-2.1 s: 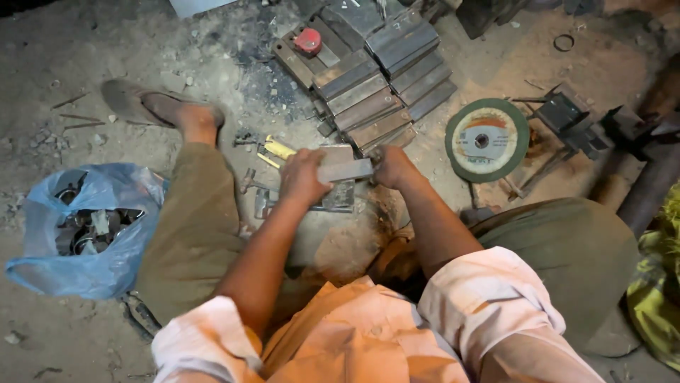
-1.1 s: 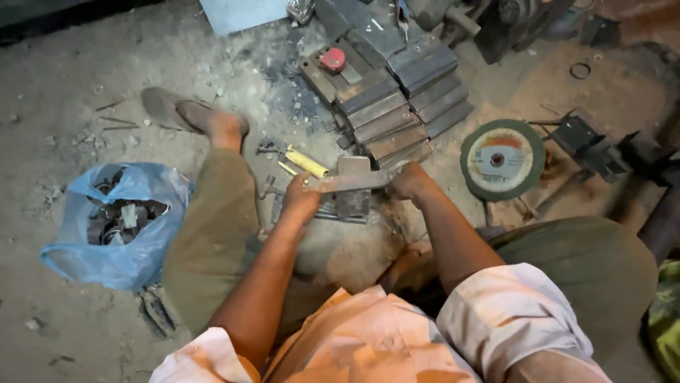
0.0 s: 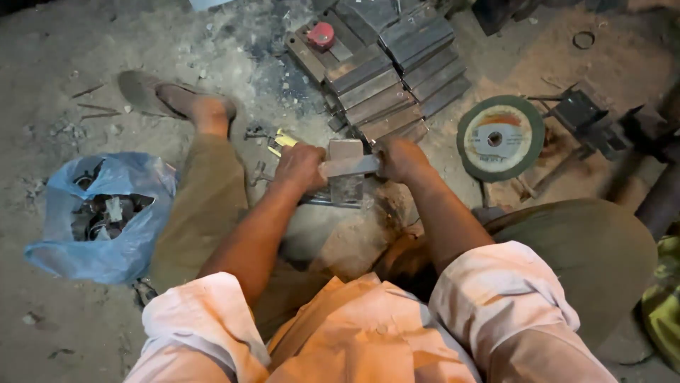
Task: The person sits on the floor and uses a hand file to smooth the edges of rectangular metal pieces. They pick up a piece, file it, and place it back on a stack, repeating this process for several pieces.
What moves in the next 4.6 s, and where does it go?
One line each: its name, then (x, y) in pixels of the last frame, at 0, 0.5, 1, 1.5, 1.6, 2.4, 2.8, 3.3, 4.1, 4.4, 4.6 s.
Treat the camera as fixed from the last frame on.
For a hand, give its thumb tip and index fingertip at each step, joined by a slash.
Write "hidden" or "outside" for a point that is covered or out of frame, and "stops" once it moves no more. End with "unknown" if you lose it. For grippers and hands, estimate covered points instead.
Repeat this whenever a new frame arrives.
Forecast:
flat metal template bar with holes: (346, 167) (349, 166) (349, 166) (349, 163) (351, 162) (347, 164) (346, 165) (350, 164) (347, 165) (364, 162) (366, 162)
small white chalk stick: hidden hidden hidden hidden hidden hidden (375, 141) (375, 142) (383, 135) (386, 149) (388, 159)
left hand: (320, 175)/(319, 165) (323, 177)/(320, 164) (322, 175)/(321, 164) (326, 189)/(311, 169) (326, 190)/(321, 171) (320, 188)/(312, 170) (327, 181)/(325, 157) (327, 177)/(326, 163) (330, 176)/(330, 155) (364, 175)/(364, 152) (364, 170)/(363, 154)
right hand: (380, 168)/(377, 152) (378, 170)/(376, 153) (379, 170)/(377, 155) (379, 178)/(382, 168) (375, 174)/(378, 167) (382, 176)/(386, 164) (383, 168)/(376, 152) (382, 167)/(378, 152) (389, 164)/(387, 149) (398, 151)/(397, 138) (394, 163)/(394, 156)

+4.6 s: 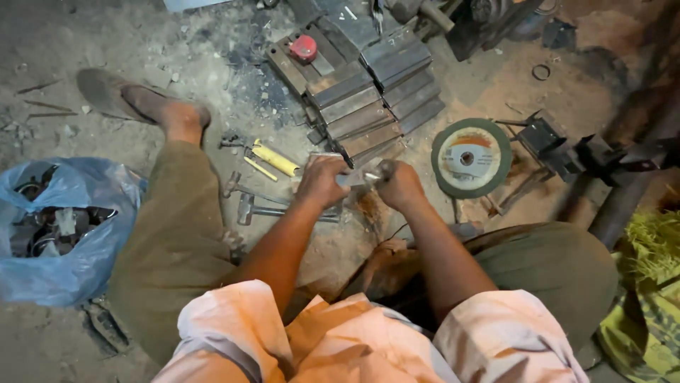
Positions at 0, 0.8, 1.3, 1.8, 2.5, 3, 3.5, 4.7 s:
small white chalk stick: (372, 177) (364, 176) (360, 172) (356, 169) hidden hidden hidden hidden
left hand: (348, 187)/(347, 171) (345, 181)/(348, 167) (341, 184)/(348, 166) (349, 181)/(351, 164) (346, 173)/(351, 163) (348, 175)/(351, 166) (350, 174)/(350, 163) (348, 179)/(351, 154)
right hand: (378, 181)/(377, 174) (363, 175)/(367, 173) (363, 173)/(365, 171) (362, 171)/(364, 173) (369, 170)/(365, 167) (362, 175)/(366, 166) (363, 177)/(354, 176) (370, 175)/(368, 167)

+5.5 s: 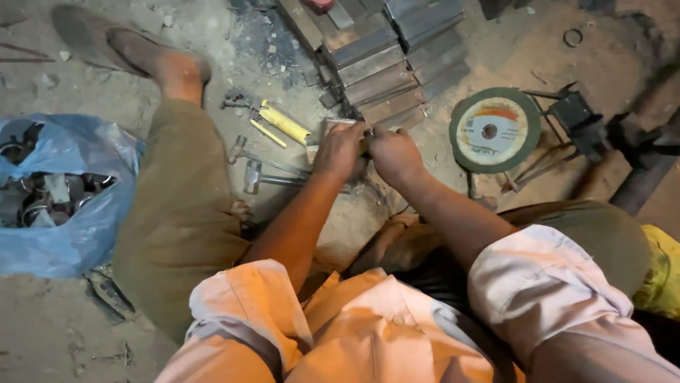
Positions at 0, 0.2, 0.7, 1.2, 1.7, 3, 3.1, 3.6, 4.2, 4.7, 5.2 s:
flat metal template bar with holes: (367, 150) (368, 150) (369, 150) (359, 145) (288, 200) (304, 200) (307, 197) (309, 203) (303, 197) (307, 182) (307, 195)
rectangular steel plate: hidden hidden hidden (363, 160) (336, 151) (380, 110) (383, 103) (390, 98) stops
rectangular steel plate: hidden hidden hidden hidden hidden (423, 6) (423, 6) (433, 16) (432, 32) (344, 140) (359, 144)
small white chalk stick: hidden hidden (431, 92) (490, 91) (347, 129) (384, 90) (386, 84) hidden hidden hidden hidden
left hand: (362, 146)/(367, 125) (354, 146)/(365, 126) (366, 161)/(368, 125) (352, 161)/(347, 137) (300, 212)/(289, 205) (314, 210)/(297, 202) (314, 209)/(298, 201) (315, 210)/(301, 202) (308, 213)/(293, 203) (312, 198)/(306, 189) (312, 213)/(300, 203)
right hand: (379, 153)/(373, 149) (378, 157)/(373, 150) (432, 98)/(440, 90) (505, 98)/(497, 91) (350, 165)/(345, 143) (393, 115)/(381, 94) (395, 114)/(383, 90) (411, 20)/(432, 36) (417, 43)/(418, 55) (367, 149)/(358, 132) (396, 126)/(384, 102)

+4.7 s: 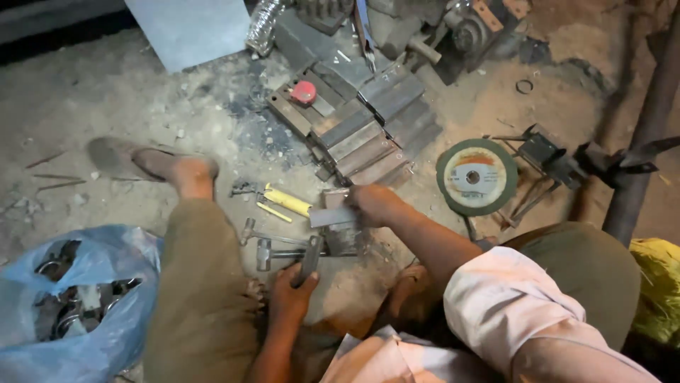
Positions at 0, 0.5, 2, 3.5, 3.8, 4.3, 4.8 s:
flat metal template bar with holes: (309, 261) (310, 273) (317, 309) (301, 281) (299, 283) (319, 304) (325, 300)
left hand: (315, 276)/(309, 267) (318, 290)/(305, 282) (326, 338)/(312, 310) (285, 276)/(312, 282) (297, 278)/(304, 292) (321, 315)/(311, 319) (326, 311)/(318, 315)
right hand: (359, 219)/(348, 206) (378, 198)/(364, 179) (403, 165)/(400, 155) (438, 174)/(433, 168) (442, 171)/(439, 165) (447, 178)/(443, 173) (444, 182)/(444, 178)

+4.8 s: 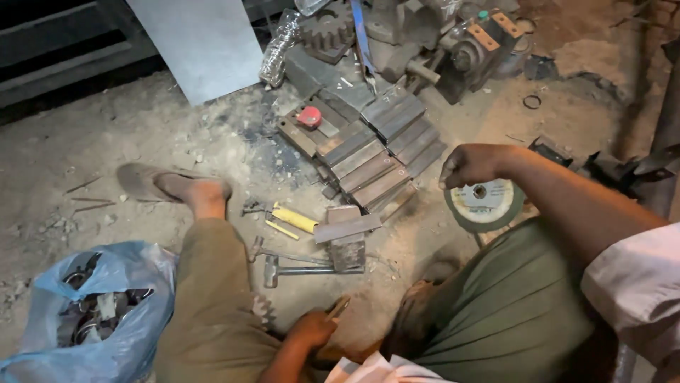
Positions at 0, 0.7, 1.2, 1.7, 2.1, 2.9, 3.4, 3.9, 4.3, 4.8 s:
flat metal template bar with holes: (336, 311) (334, 312) (333, 311) (334, 313) (332, 301) (347, 238) (347, 231) (339, 235) stops
small white chalk stick: hidden (436, 184) (432, 174) (437, 180) (416, 189) (371, 207) hidden hidden hidden hidden
left hand: (336, 322)/(328, 327) (335, 327)/(326, 330) (334, 328)/(326, 330) (332, 329)/(326, 331) (336, 313)/(330, 319) (339, 233)/(336, 225) (345, 243)/(342, 225) (324, 247)/(324, 229) (313, 245)/(315, 235) (304, 254)/(293, 234)
right hand: (444, 189)/(445, 186) (439, 189)/(438, 189) (437, 186)/(437, 180) (438, 183)/(436, 180) (441, 181)/(436, 176) (365, 223)/(361, 212) (375, 239)/(369, 220) (369, 233)/(364, 224) (368, 235)/(366, 228) (372, 239)/(378, 230)

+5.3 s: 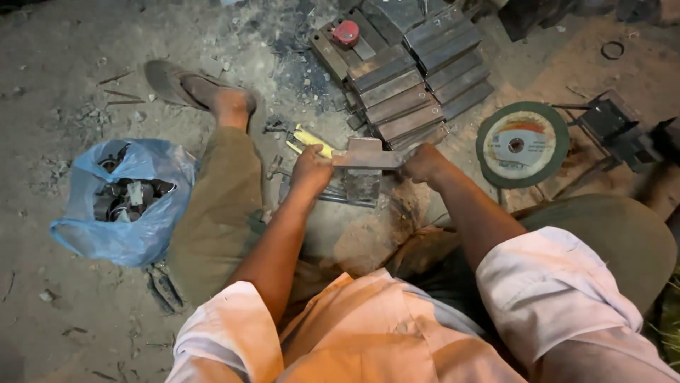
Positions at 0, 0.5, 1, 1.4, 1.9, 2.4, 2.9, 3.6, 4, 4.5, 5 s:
left hand: (329, 167)/(321, 146) (334, 169)/(336, 151) (338, 167)/(340, 152) (341, 165)/(343, 151) (337, 167)/(336, 140) (335, 179)/(328, 161) (332, 176)/(335, 162) (341, 175)/(332, 151) (349, 167)/(359, 153) stops
right hand: (401, 171)/(403, 169) (400, 175)/(398, 156) (398, 171)/(398, 153) (398, 170)/(396, 155) (402, 171)/(401, 156) (399, 172)/(398, 163) (398, 168)/(394, 160) (398, 175)/(403, 160) (402, 165)/(398, 154) stops

